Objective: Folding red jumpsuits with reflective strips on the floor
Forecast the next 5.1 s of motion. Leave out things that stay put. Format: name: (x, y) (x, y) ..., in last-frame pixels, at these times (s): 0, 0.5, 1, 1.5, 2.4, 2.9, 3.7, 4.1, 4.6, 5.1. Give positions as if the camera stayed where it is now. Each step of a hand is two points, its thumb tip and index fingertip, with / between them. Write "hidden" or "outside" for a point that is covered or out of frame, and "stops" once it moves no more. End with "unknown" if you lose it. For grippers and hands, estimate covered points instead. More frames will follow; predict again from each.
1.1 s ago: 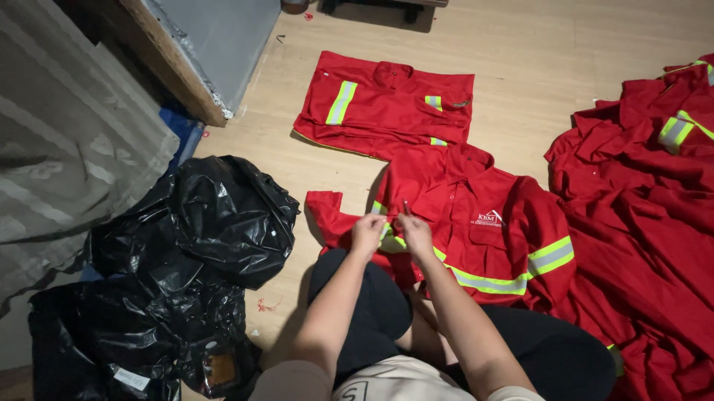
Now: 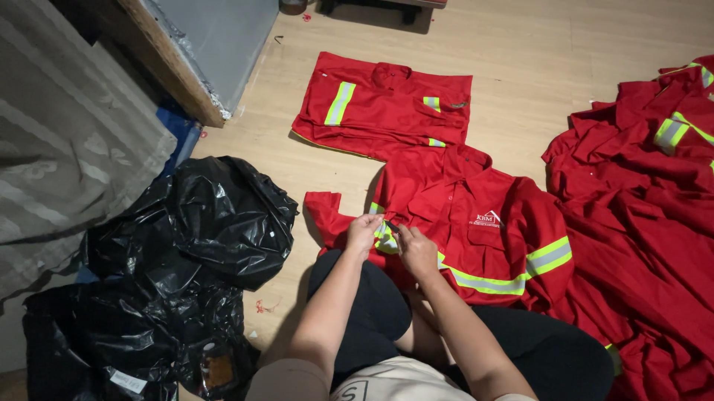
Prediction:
small thread snips: (395, 228) (394, 227) (408, 222) (404, 223) (392, 225) (390, 223) (426, 235) (440, 240) (433, 260) (429, 258)
left hand: (383, 218)/(384, 216) (381, 217)/(383, 216) (379, 216)/(382, 215) (383, 218)/(385, 216) (375, 214)/(376, 214) (377, 215)/(377, 214) (309, 219)/(310, 216) (309, 243)/(304, 249) (395, 219)/(388, 211) (351, 196)/(349, 195)
right hand: (395, 236)/(398, 226) (394, 236)/(399, 228) (408, 221)/(403, 224) (394, 227)/(394, 232) (394, 233)/(399, 224) (393, 231)/(396, 224) (434, 223)/(432, 223) (433, 239)/(439, 238) (427, 259)/(429, 257) (423, 261)/(424, 260)

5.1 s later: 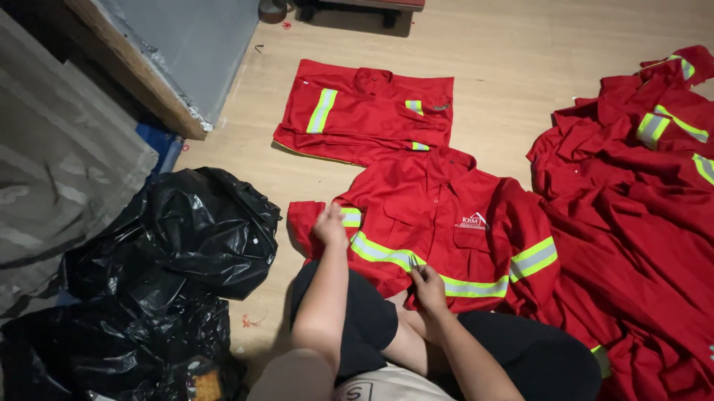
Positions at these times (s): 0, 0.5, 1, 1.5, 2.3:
left hand: (336, 206)/(334, 205) (328, 202)/(310, 200) (316, 197)/(314, 185) (383, 217)/(386, 216) (384, 200)/(385, 202)

